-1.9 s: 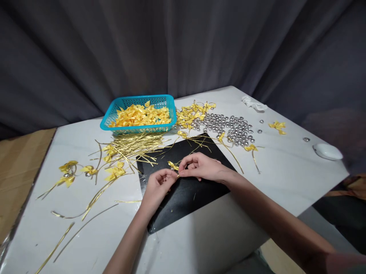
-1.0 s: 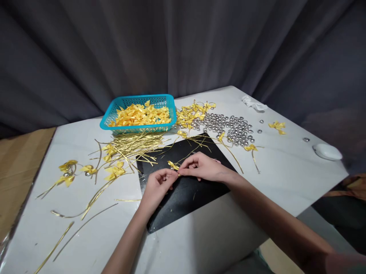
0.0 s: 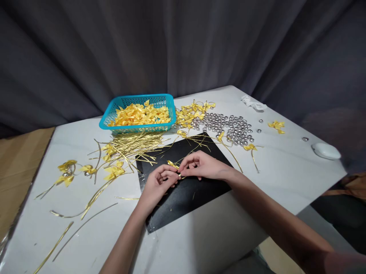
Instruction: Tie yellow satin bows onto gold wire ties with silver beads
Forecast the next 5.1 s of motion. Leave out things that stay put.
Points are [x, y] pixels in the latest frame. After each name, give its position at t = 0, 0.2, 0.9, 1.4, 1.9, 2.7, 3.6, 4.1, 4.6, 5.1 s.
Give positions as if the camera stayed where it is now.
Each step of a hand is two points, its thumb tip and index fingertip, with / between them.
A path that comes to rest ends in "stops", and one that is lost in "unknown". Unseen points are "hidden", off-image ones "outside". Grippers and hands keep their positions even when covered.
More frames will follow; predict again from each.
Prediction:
needle with gold thread: [178, 173] [178, 173] [179, 175] [179, 174] [184, 169] [182, 177] [176, 166] [174, 166] [173, 167] [175, 165]
silver bead: [180, 177] [179, 177] [180, 179] [180, 179] [184, 174] [184, 192] [175, 172] [175, 171] [175, 173] [176, 175]
left hand: [181, 175]/[177, 172] [182, 176]/[176, 171] [183, 179]/[175, 171] [182, 179]/[175, 176] [171, 161]/[168, 156] [166, 165]/[163, 164] [174, 169]/[172, 168] [176, 171]/[171, 169] [176, 171]/[171, 171] [175, 173]/[170, 173]
right hand: [179, 175]/[178, 173] [179, 175]/[178, 174] [180, 177]/[178, 177] [179, 177]/[180, 179] [185, 171]/[189, 174] [184, 179]/[187, 181] [178, 165]/[177, 168] [176, 166]/[176, 169] [175, 167]/[176, 171] [176, 167]/[174, 166]

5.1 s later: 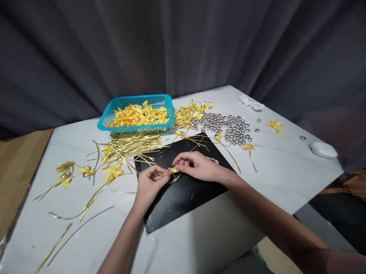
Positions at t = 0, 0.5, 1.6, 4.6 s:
yellow satin bow: [174, 170] [172, 169] [156, 161] [151, 158]
needle with gold thread: [173, 165] [185, 158] [175, 160] hidden
left hand: [174, 173]/[169, 174] [171, 173]/[167, 173] [155, 165]/[151, 166] [149, 162]/[147, 164]
right hand: [174, 167]/[173, 166] [184, 158]/[190, 163] [179, 161]/[181, 167] unknown

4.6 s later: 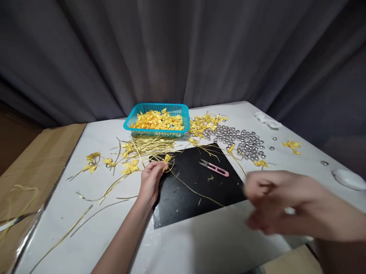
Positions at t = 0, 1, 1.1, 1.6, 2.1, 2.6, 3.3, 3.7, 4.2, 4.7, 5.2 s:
yellow satin bow: [168, 159] [180, 166] [180, 166] [183, 169] [183, 169] [183, 170] stops
left hand: [166, 162]/[164, 164] [179, 169]/[174, 170] [180, 169]/[175, 169] [182, 170]/[180, 169] [181, 171]/[179, 170] [181, 171]/[180, 171] [181, 172]/[178, 171] stops

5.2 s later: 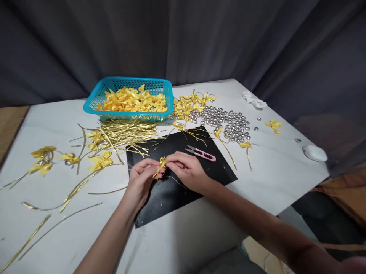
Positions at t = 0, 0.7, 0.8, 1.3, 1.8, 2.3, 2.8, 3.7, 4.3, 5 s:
left hand: [163, 167]/[159, 165] [162, 166]/[149, 165] [161, 166]/[148, 166] [162, 167]/[147, 169] [161, 166]/[147, 169] [159, 164]/[145, 168] [160, 165]/[147, 170] stops

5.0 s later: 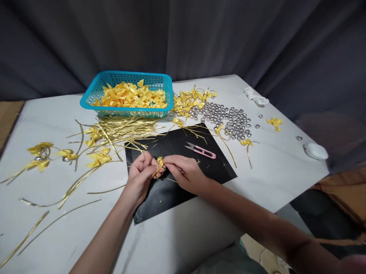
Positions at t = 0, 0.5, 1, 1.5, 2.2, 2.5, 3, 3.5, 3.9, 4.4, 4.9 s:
yellow satin bow: [160, 162] [161, 162] [160, 161] [157, 160] [160, 163] [165, 167] [162, 164] [163, 165] [166, 168] [164, 171] [163, 172]
needle with gold thread: [164, 162] [167, 163] [164, 163] [164, 164] [163, 167] [163, 160] [171, 167] [169, 169] [170, 165] [158, 162] [158, 162]
right hand: [169, 164]/[161, 166] [169, 165]/[165, 168] [166, 166]/[162, 168] [167, 167]/[167, 172] [166, 169]/[164, 170] [166, 159]/[164, 160] [170, 167]/[171, 168] [170, 170]/[170, 178] [170, 167]/[168, 168] [158, 161]/[160, 163] [158, 163]/[159, 165]

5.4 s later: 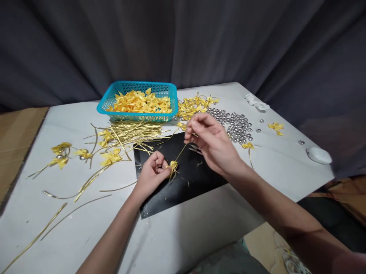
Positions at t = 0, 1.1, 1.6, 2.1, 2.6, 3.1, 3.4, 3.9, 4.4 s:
needle with gold thread: [184, 148] hidden hidden hidden [189, 150] [179, 165] stops
left hand: [174, 168]/[160, 165] [173, 167]/[162, 165] [172, 166]/[160, 164] [177, 165]/[172, 162] stops

